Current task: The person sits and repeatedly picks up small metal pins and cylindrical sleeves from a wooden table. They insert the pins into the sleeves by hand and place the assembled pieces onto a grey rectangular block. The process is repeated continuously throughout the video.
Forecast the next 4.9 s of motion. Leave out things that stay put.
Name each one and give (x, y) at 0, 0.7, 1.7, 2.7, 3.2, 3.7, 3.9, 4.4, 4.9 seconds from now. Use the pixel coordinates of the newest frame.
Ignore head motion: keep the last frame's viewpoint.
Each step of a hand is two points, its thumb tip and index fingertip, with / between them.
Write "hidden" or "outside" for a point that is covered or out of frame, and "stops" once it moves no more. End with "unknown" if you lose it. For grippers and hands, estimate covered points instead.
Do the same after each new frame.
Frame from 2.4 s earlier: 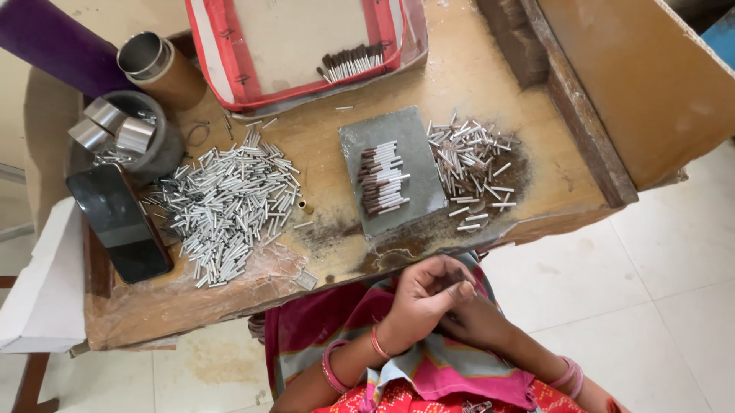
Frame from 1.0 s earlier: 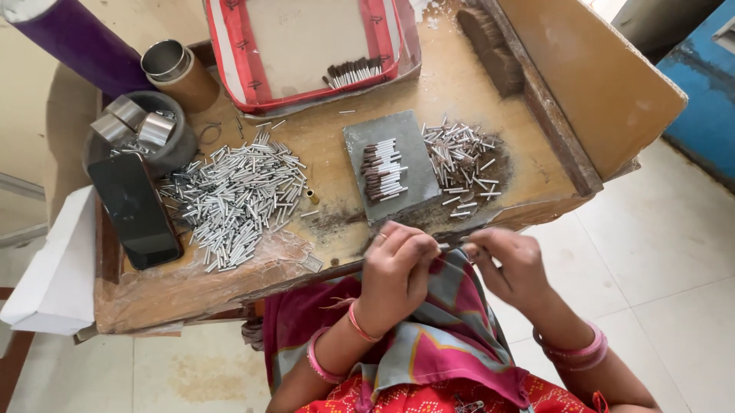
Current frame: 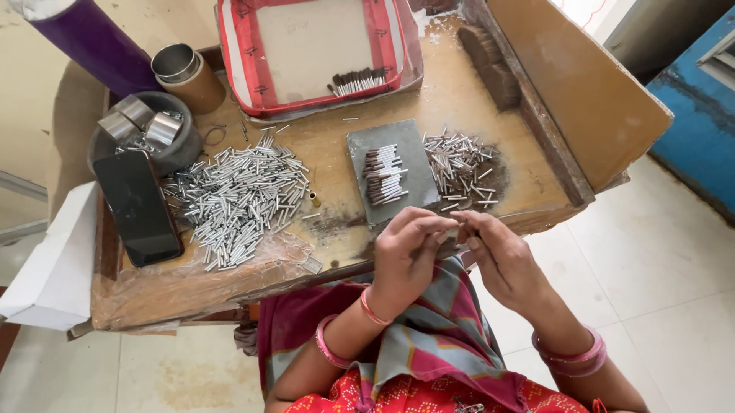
metal sleeve with brown bristles: (455, 225) (442, 255) (454, 278) (461, 290) (468, 292) (473, 295) (479, 302) (471, 285) (463, 274)
thin dark metal tool: hidden hidden hidden hidden (489, 307) (500, 315) (512, 316) hidden hidden
left hand: (440, 230)/(448, 222) (442, 253)/(436, 248) (447, 279)/(443, 271) (452, 287)/(448, 284) (460, 297)/(457, 286) (466, 298)/(465, 291) (472, 300)/(471, 292) (466, 285)/(466, 282) (461, 278)/(460, 278)
right hand: (473, 237)/(458, 214) (456, 265)/(447, 233) (458, 284)/(463, 280) (467, 295)/(465, 292) (467, 292)/(469, 284) (472, 301)/(473, 295) (486, 305)/(486, 302) (468, 308)/(461, 302) (456, 308)/(451, 301)

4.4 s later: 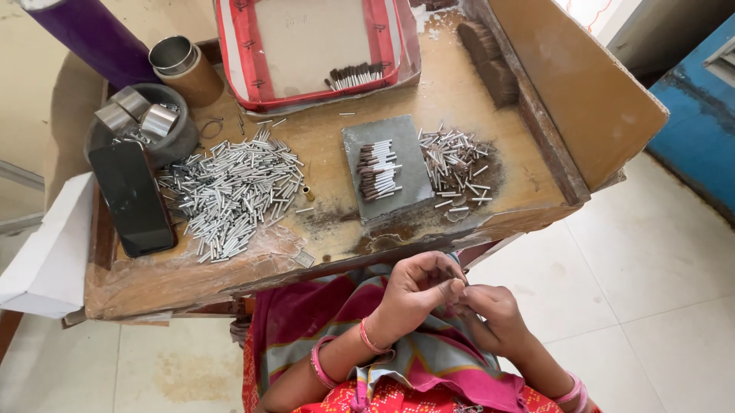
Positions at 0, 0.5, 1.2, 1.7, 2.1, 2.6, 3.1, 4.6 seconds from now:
metal sleeve with brown bristles: (465, 285) (457, 274) (459, 272) (459, 270) (461, 279) (453, 288) (447, 285) (446, 275)
left hand: (459, 284)/(460, 282) (455, 277)/(454, 277) (455, 275)/(455, 274) (455, 272)/(455, 274) (456, 281)/(453, 275) (448, 288)/(444, 287) (440, 285)/(438, 284) (441, 269)/(443, 272)
right hand: (462, 308)/(455, 302) (451, 308)/(445, 300) (445, 310)/(437, 298) (447, 307)/(443, 299) (470, 293)/(465, 288) (453, 300)/(452, 294) (452, 297)/(453, 287) (447, 293)/(447, 286)

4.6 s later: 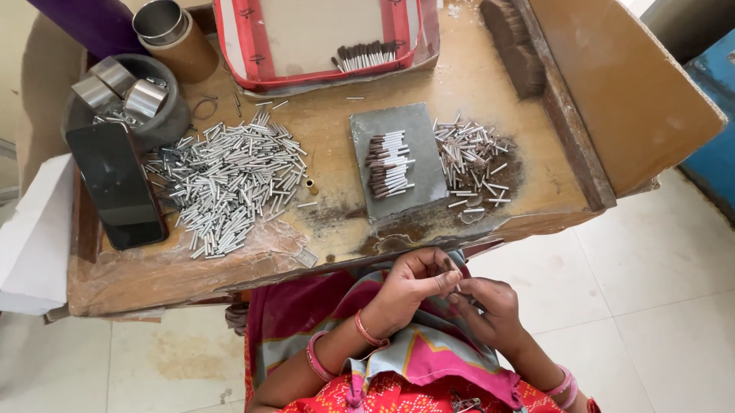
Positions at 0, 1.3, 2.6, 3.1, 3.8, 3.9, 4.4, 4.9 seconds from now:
metal sleeve with brown bristles: (456, 279) (462, 277) (464, 290) (423, 206) hidden hidden hidden hidden
metal sleeve with brown bristles: (473, 210) (473, 210) (473, 210) (473, 210) (464, 229) (453, 228) (452, 251) (422, 284)
left hand: (453, 274)/(454, 277) (459, 276)/(456, 276) (462, 282)/(454, 279) (422, 214)/(415, 203) (458, 235)/(457, 229) (446, 231)/(448, 227) (445, 253)/(442, 252) (421, 294)/(415, 292)
right hand: (455, 296)/(456, 289) (453, 289)/(459, 289) (469, 295)/(464, 288) (506, 217)/(499, 204) (466, 237)/(473, 232) (468, 247)/(462, 230) (469, 275)/(456, 248) (433, 310)/(421, 273)

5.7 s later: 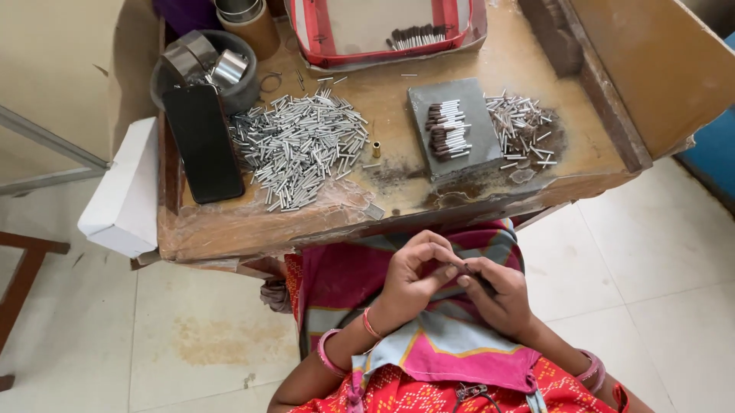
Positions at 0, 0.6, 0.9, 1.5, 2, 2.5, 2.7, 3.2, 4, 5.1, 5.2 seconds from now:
metal sleeve with brown bristles: (463, 267) (444, 267) (443, 262) (444, 269) (457, 224) (453, 154) hidden hidden hidden hidden hidden
metal sleeve with brown bristles: hidden hidden (508, 165) (508, 165) (508, 165) (508, 175) (502, 178) (483, 200) (476, 230) (490, 246) (489, 246)
thin dark metal tool: (486, 286) (470, 283) (465, 276) (467, 282) hidden hidden hidden hidden hidden hidden hidden
left hand: (452, 267)/(457, 264) (431, 259)/(430, 258) (434, 264)/(430, 260) (435, 264)/(431, 264) (453, 226)/(450, 222) (453, 156)/(452, 134) (499, 182)/(490, 160) (472, 190)/(470, 191) (471, 225)/(466, 221) (482, 239)/(485, 238) (482, 238)/(484, 237)
right hand: (464, 278)/(460, 264) (449, 278)/(451, 273) (443, 272)/(442, 264) (448, 275)/(448, 272) (513, 205)/(509, 201) (507, 183)/(516, 176) (500, 182)/(507, 176) (504, 215)/(492, 192) (487, 240)/(479, 207) (491, 248)/(493, 245) (492, 249)/(494, 245)

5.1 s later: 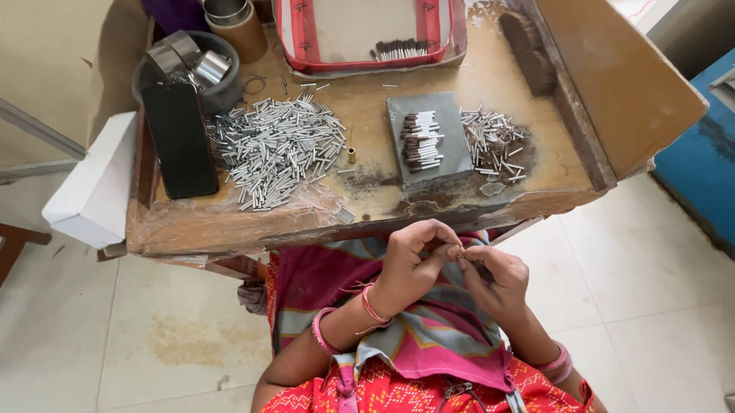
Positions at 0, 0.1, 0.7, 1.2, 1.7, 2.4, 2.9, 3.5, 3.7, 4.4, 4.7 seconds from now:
metal sleeve with brown bristles: (461, 256) (459, 255) (458, 259) (462, 261) (470, 261) (460, 249) (460, 243) (466, 244) (465, 242) (477, 250) (486, 270)
thin dark metal tool: hidden hidden hidden hidden (491, 278) (493, 280) (475, 279) (458, 278) (476, 263) (496, 265) (506, 271)
left hand: (453, 248)/(455, 247) (453, 247)/(455, 247) (449, 244)/(453, 246) (457, 252)/(459, 252) (467, 262)/(471, 250) (463, 256)/(457, 255) (463, 251)/(453, 254) (466, 251)/(461, 253) (467, 249)/(460, 248) (475, 259)/(471, 257) (485, 266)/(481, 261)
right hand: (463, 258)/(465, 255) (464, 259)/(465, 256) (463, 265)/(467, 259) (466, 266)/(468, 262) (469, 263)/(473, 260) (470, 267)/(474, 264) (447, 280)/(442, 284) (449, 292)/(448, 302) (469, 278)/(455, 288) (475, 271)/(470, 260) (490, 280)/(482, 273)

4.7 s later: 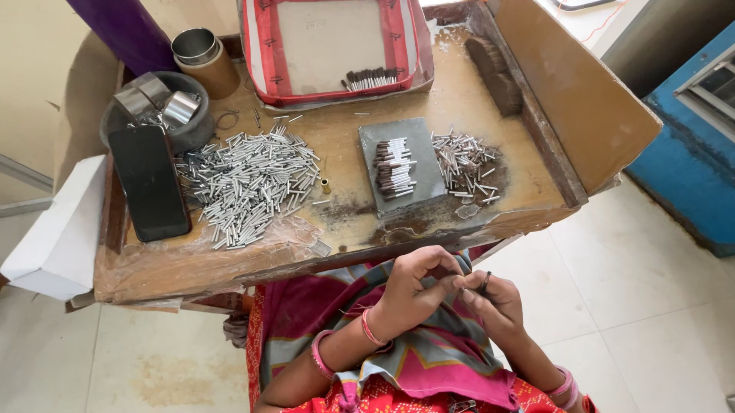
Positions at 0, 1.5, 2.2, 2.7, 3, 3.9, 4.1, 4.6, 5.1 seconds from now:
metal sleeve with brown bristles: (462, 283) (433, 217) hidden hidden hidden hidden hidden hidden hidden
metal sleeve with brown bristles: hidden hidden (467, 198) (452, 203) (454, 215) (466, 246) (466, 245) (463, 251) (456, 254)
thin dark metal tool: (485, 282) (493, 222) (490, 199) hidden hidden (490, 265) (491, 265) (491, 274) (479, 265)
left hand: (459, 280)/(455, 275) (427, 219)/(425, 217) (464, 206)/(460, 184) (435, 185)/(436, 186) (445, 203)/(444, 200) (457, 241)/(460, 239) (461, 241)/(461, 233) (462, 257)/(454, 252) (452, 252)/(446, 247)
right hand: (469, 293)/(461, 286) (475, 211)/(479, 204) (469, 193)/(476, 190) (479, 226)/(464, 203) (479, 234)/(466, 214) (466, 253)/(475, 250) (468, 251)/(474, 247) (467, 260)/(470, 255) (459, 253)/(462, 252)

